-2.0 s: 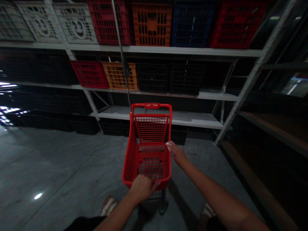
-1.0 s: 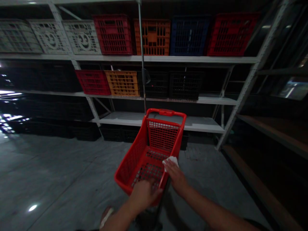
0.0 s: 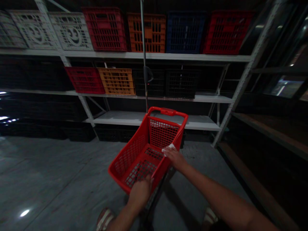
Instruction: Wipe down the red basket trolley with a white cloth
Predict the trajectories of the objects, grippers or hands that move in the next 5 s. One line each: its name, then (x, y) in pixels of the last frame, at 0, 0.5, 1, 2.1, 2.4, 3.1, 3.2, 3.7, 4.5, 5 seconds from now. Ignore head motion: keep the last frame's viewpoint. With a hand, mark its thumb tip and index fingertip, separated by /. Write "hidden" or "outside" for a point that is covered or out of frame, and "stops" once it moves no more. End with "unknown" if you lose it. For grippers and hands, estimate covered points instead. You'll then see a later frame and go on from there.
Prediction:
white cloth: (169, 149) (162, 158) (193, 130) (193, 141) (194, 140) (187, 147) (187, 148) (192, 131) (191, 136) (194, 140)
left hand: (152, 179)/(150, 181) (146, 175)/(143, 176) (128, 175)/(128, 176) (163, 152)/(158, 156) (162, 152)/(157, 157) (161, 153)/(156, 157) (160, 154)/(155, 158) (158, 157)/(153, 161) (152, 159)/(147, 163) (148, 157)/(144, 160)
right hand: (169, 156)/(163, 151) (158, 167)/(153, 159) (191, 134)/(186, 129) (190, 149)/(192, 139) (189, 147)/(193, 138) (183, 150)/(189, 143) (181, 152)/(187, 144) (191, 134)/(187, 135) (192, 141)/(189, 142) (191, 141)/(186, 141)

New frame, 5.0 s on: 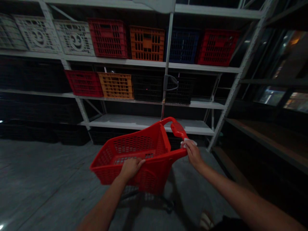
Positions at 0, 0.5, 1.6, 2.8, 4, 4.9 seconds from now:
red basket trolley: (142, 159) (141, 160) (140, 152) (136, 154) hidden (139, 157)
white cloth: (188, 143) (183, 142) (172, 129) (155, 146) (173, 144) (164, 139)
left hand: (144, 160)/(140, 163) (136, 159)/(134, 164) (167, 159)/(158, 160) (156, 166)/(149, 167) unknown
right hand: (186, 145)/(181, 145) (186, 153)/(181, 143) (170, 133)/(167, 130) (150, 138)/(154, 140) (170, 152)/(172, 142) (161, 138)/(162, 141)

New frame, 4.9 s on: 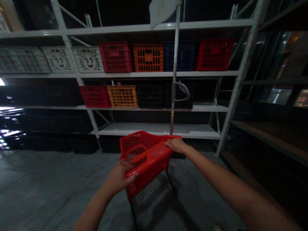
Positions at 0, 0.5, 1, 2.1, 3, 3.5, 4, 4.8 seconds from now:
red basket trolley: (145, 162) (140, 162) (143, 160) (143, 157) (142, 156) (136, 157) (136, 161) (138, 162)
white cloth: (168, 144) hidden hidden (176, 149) (173, 122) (154, 147) (148, 137) (154, 158)
left hand: (137, 173)/(136, 170) (134, 156)/(127, 162) (127, 154)/(123, 160) (124, 151)/(123, 153) (169, 165)/(158, 163) (155, 175)/(146, 172) (144, 180)/(135, 177) (143, 170)/(137, 174)
right hand: (165, 143)/(166, 146) (155, 153)/(159, 152) unknown

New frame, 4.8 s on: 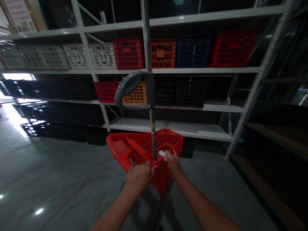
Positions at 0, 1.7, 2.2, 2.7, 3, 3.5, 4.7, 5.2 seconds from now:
red basket trolley: (149, 157) (165, 171) (161, 166) (164, 167) (165, 164) (164, 162) stops
white cloth: (164, 155) (140, 160) (137, 153) (139, 158) (140, 162) (179, 165) (150, 156) (206, 162)
left hand: (154, 166)/(148, 169) (138, 166)/(125, 173) (137, 167)/(125, 173) (138, 164)/(126, 169) (136, 160)/(125, 166) (139, 156)/(128, 161) (140, 152)/(129, 157) (140, 152)/(131, 156)
right hand: (165, 158)/(160, 155) (143, 162)/(137, 161) (141, 161)/(134, 162) unknown

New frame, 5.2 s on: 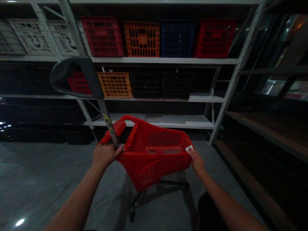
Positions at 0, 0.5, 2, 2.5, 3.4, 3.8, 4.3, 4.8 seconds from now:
white cloth: (190, 150) (162, 175) (155, 196) (149, 188) (149, 156) (144, 155) (131, 152) (187, 152)
left hand: (124, 146)/(114, 152) (143, 174)/(137, 159) (155, 191)/(157, 190) (147, 183)/(141, 168) (122, 153)/(117, 155) (121, 149)/(115, 151) (119, 148)/(114, 150) (119, 145)/(114, 147)
right hand: (193, 158)/(187, 149) (169, 169)/(165, 161) (153, 137)/(154, 139) (148, 186)/(142, 177) (151, 163)/(143, 154) (148, 162)/(141, 153) (132, 160)/(127, 150) (187, 158)/(182, 150)

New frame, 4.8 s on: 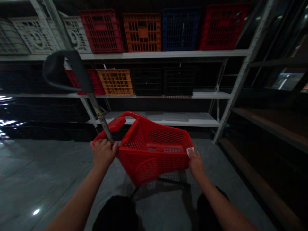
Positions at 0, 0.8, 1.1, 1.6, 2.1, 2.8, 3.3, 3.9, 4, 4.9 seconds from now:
red basket trolley: (147, 148) (151, 140) (146, 139) (145, 139) (145, 140) (144, 141) (142, 145) (140, 151) (139, 151) (142, 150)
white cloth: (190, 151) (184, 152) (174, 157) (166, 161) (167, 162) (170, 155) (175, 151) (161, 173) (157, 178) (159, 148)
left hand: (118, 143)/(113, 145) (135, 137)/(126, 130) (167, 151)/(164, 154) (160, 152)/(158, 157) (158, 154)/(150, 147) (148, 159)/(138, 150) unknown
right hand: (190, 157)/(185, 149) (188, 158)/(182, 150) (180, 161)/(173, 154) (167, 169)/(161, 160) (167, 172)/(161, 163) (171, 161)/(166, 152) (180, 159)/(174, 150) (162, 184)/(154, 177) (159, 188)/(151, 181) (160, 154)/(154, 150)

